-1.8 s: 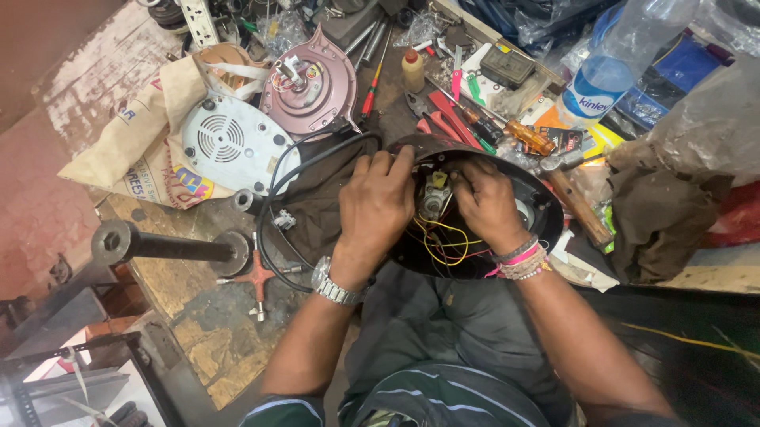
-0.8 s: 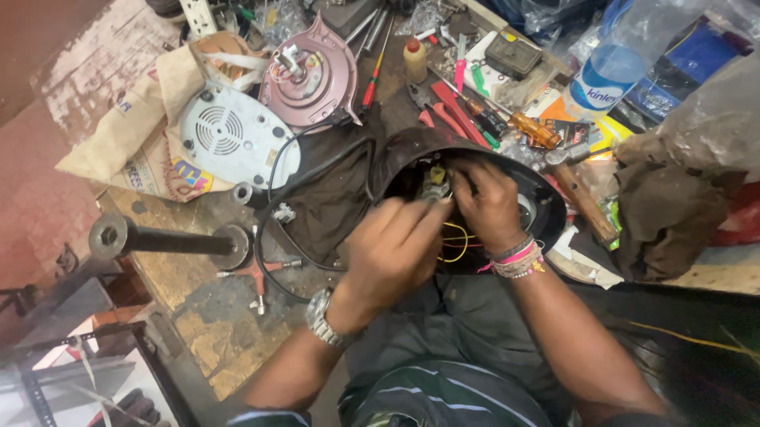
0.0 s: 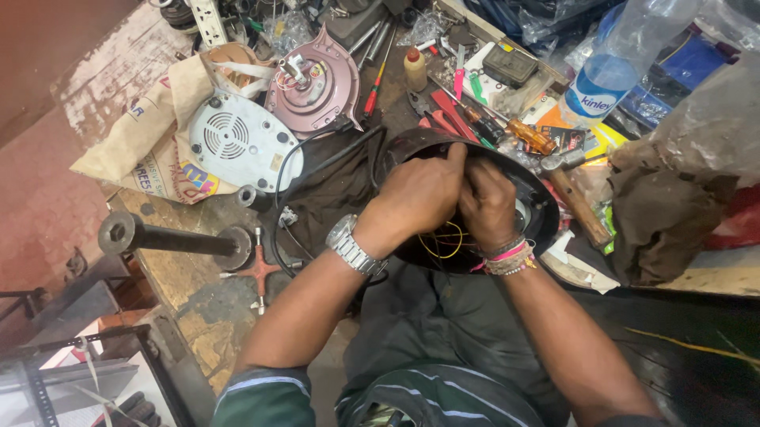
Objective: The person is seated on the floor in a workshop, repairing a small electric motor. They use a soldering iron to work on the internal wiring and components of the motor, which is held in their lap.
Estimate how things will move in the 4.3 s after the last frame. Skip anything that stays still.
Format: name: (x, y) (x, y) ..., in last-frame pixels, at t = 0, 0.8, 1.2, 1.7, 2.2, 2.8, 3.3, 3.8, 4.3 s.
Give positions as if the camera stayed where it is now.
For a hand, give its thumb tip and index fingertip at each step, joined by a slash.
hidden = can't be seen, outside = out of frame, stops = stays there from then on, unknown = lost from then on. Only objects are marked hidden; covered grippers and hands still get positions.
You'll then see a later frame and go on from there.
left hand: (447, 185)/(447, 160) (415, 167)/(420, 141) (418, 159)/(425, 143) (417, 161)/(425, 141) (413, 163)/(418, 141) stops
right hand: (460, 176)/(464, 169) (454, 182)/(464, 173) (445, 173)/(438, 160) (454, 169)/(441, 166) (457, 156)/(447, 165) (448, 168)/(440, 159) (454, 161)/(449, 161) (453, 159)/(449, 158) (492, 173)/(484, 170)

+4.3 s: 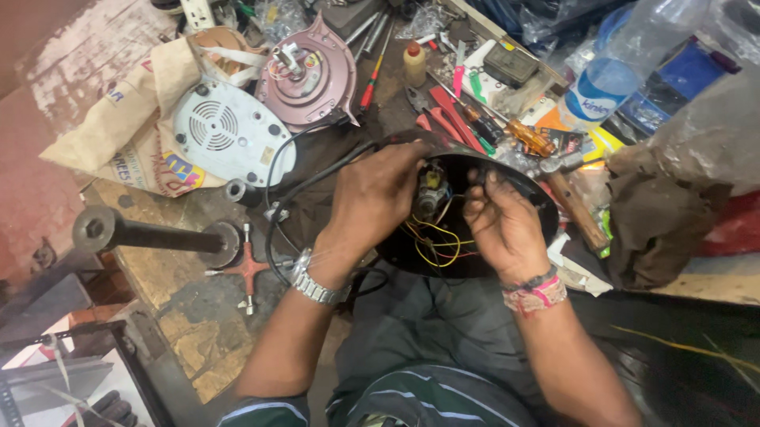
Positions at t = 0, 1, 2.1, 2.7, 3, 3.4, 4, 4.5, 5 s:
right hand: (495, 176)/(487, 173) (509, 204)/(504, 186) (449, 163)/(447, 159) (443, 166)/(439, 155) (441, 175)/(435, 165) (450, 173)/(450, 157) (445, 173)/(444, 149) stops

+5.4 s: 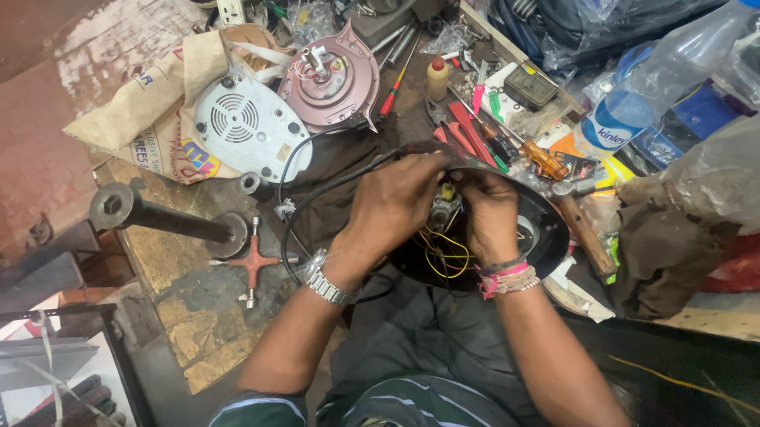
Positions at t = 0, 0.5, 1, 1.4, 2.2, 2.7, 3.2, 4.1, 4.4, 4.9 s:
right hand: (459, 180)/(459, 169) (459, 180)/(459, 167) (463, 184)/(458, 177) (466, 181)/(462, 175) (466, 182)/(462, 172) (470, 197)/(458, 181) (459, 180)/(456, 166) (454, 188)/(452, 173) (464, 184)/(462, 173) (460, 185)/(462, 179)

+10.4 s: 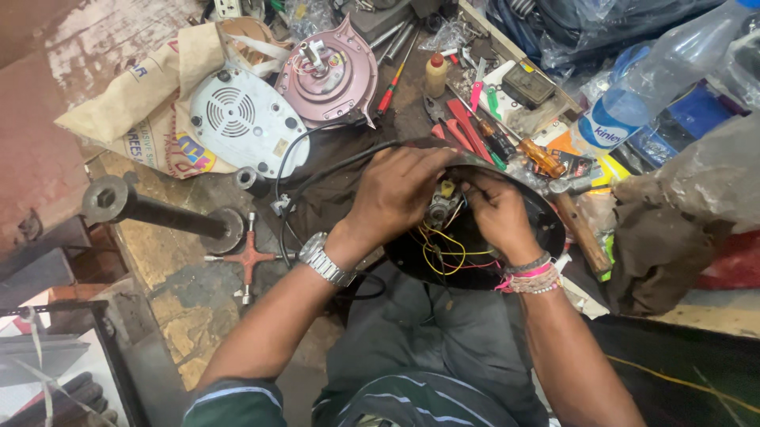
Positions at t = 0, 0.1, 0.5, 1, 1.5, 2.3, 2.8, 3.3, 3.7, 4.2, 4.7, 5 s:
left hand: (436, 177)/(451, 151) (436, 176)/(449, 151) (460, 233)/(472, 204) (450, 218)/(457, 182) (445, 206)/(456, 164) (452, 209)/(451, 178) (451, 202)/(451, 180) (446, 207)/(450, 178) (448, 205)/(450, 178) (443, 207)/(449, 183) stops
right hand: (464, 185)/(457, 173) (467, 187)/(458, 172) (473, 188)/(459, 174) (472, 192)/(459, 173) (475, 191)/(460, 173) (468, 200)/(467, 188) (474, 192)/(473, 182) (471, 192)/(471, 176) (474, 189)/(473, 172) (467, 187)/(470, 177) (461, 191)/(468, 188) (465, 183)/(471, 179)

